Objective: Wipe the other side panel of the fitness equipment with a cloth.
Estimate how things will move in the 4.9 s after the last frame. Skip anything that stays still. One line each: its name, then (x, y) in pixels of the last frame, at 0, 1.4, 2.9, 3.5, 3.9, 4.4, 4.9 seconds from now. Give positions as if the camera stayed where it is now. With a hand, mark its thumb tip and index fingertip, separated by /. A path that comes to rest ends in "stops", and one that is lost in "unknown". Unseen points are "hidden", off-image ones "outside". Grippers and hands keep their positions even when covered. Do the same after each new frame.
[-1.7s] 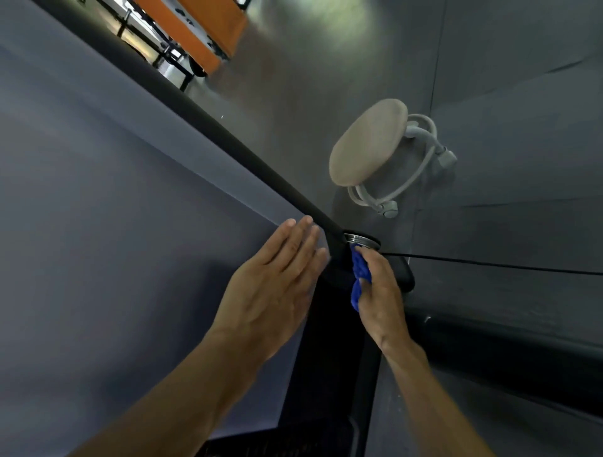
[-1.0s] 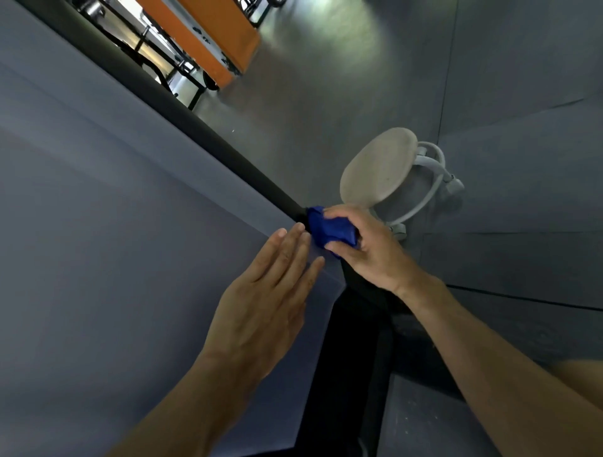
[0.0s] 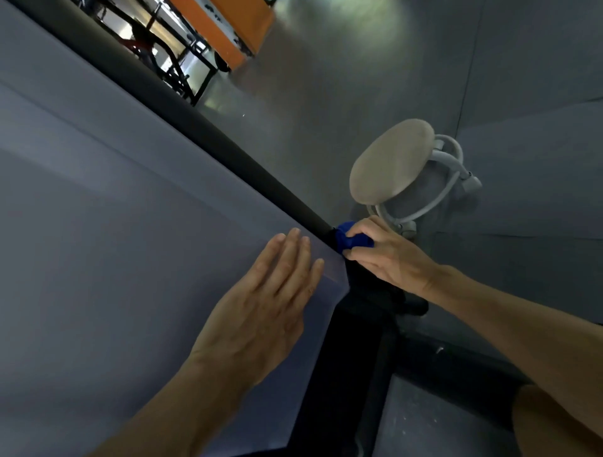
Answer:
blue cloth: (353, 237) (268, 165) outside outside outside outside outside
left hand: (313, 308)/(322, 247) (278, 298)/(291, 237) (81, 207)/(3, 68) outside outside outside unknown
right hand: (356, 255)/(352, 255) (281, 184)/(267, 183) outside outside (86, 22)/outside outside outside

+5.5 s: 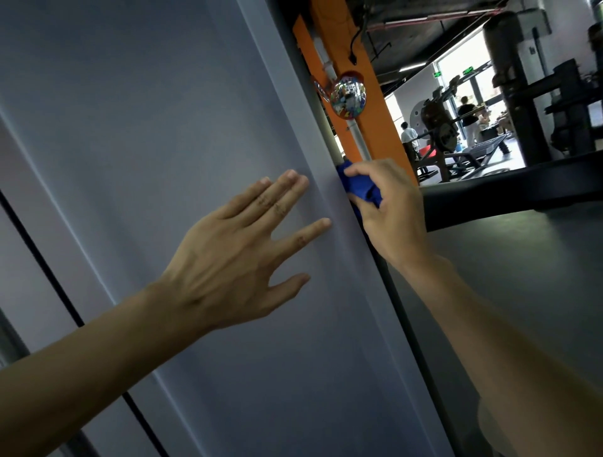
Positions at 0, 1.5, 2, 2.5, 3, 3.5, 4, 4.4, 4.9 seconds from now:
blue cloth: (359, 186) (310, 71) (301, 55) (341, 148) (381, 239) (390, 257) (402, 302) hidden outside
left hand: (307, 268)/(325, 209) (273, 175)/(279, 98) (270, 174)/(266, 89) (278, 176)/(265, 86) (277, 241)/(291, 179) (277, 281)/(291, 223) (232, 321)/(282, 248) (223, 356)/(280, 263) (244, 322)/(256, 288)
right hand: (354, 196)/(349, 173) (314, 90)/(300, 63) (309, 70)/(296, 48) (347, 163)/(335, 138) (391, 259)/(379, 229) (412, 284)/(389, 240) (442, 348)/(400, 280) unknown

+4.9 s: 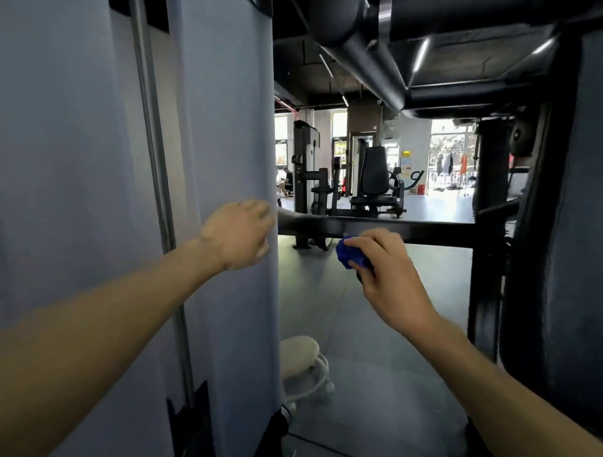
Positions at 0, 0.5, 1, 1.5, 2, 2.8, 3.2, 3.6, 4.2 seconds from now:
blue cloth: (351, 253) (329, 174) outside outside outside outside outside outside outside
left hand: (262, 239)/(259, 227) (209, 235)/(218, 201) outside outside outside outside outside outside outside
right hand: (362, 270)/(350, 245) (348, 205)/(331, 164) outside outside outside outside outside outside outside

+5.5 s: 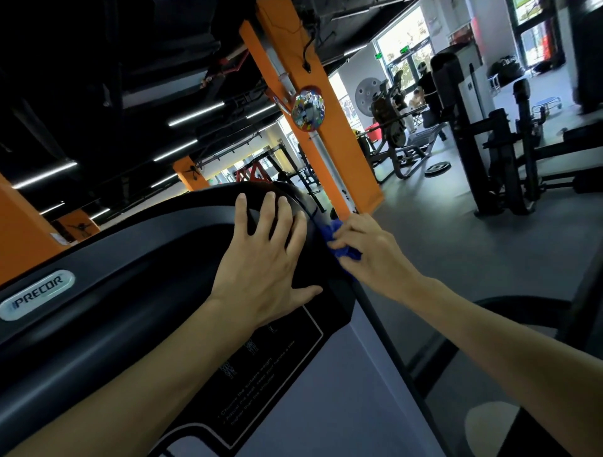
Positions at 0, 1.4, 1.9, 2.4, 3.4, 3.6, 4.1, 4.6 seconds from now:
blue cloth: (339, 240) (380, 314) (381, 319) (378, 298) (399, 351) (401, 351) (408, 372) (392, 347)
left hand: (325, 282)/(298, 204) (370, 352)/(378, 297) (376, 351)/(385, 291) (366, 339)/(394, 297) (387, 386)/(380, 350) (397, 368)/(405, 337) (406, 393)/(393, 371) (373, 342)/(374, 336)
right hand: (342, 258)/(335, 250) (392, 309)/(380, 298) (380, 314)/(384, 297) (365, 318)/(383, 303) (379, 390)/(400, 365) (367, 401)/(414, 377) (372, 388)/(412, 371) (363, 367)/(394, 353)

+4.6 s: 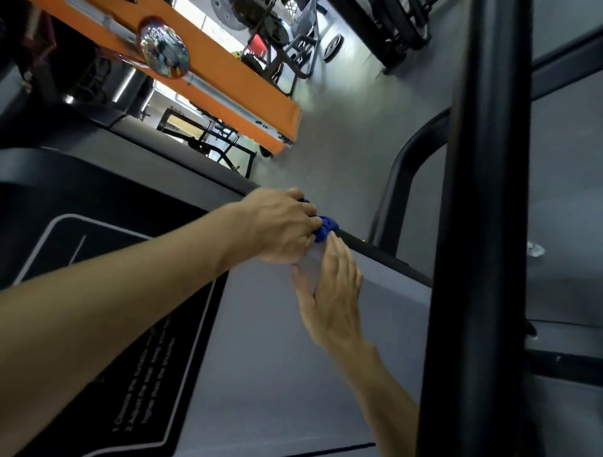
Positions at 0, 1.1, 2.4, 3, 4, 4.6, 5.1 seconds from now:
blue cloth: (323, 227) (317, 226) (194, 134) hidden (317, 223) (235, 171) (100, 195)
left hand: (299, 234)/(303, 228) (307, 228)/(319, 219) (216, 173)/(216, 164) (292, 208)/(286, 198) (309, 213)/(319, 216) (225, 169)/(234, 169) unknown
right hand: (298, 264)/(331, 231) (287, 293)/(330, 259) (261, 209)/(281, 199) (294, 225)/(313, 205) (317, 236)/(340, 226) (245, 208)/(256, 184) (93, 156)/(118, 111)

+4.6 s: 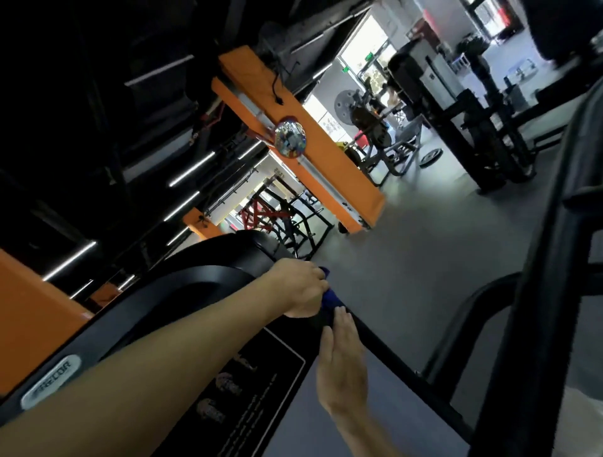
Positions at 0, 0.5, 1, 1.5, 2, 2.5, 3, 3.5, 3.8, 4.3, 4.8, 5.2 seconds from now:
blue cloth: (329, 293) (251, 294) (147, 295) outside outside outside hidden outside outside outside outside (181, 406)
right hand: (329, 325)/(340, 305) (263, 282)/(280, 253) (169, 336)/(172, 288) outside outside outside unknown

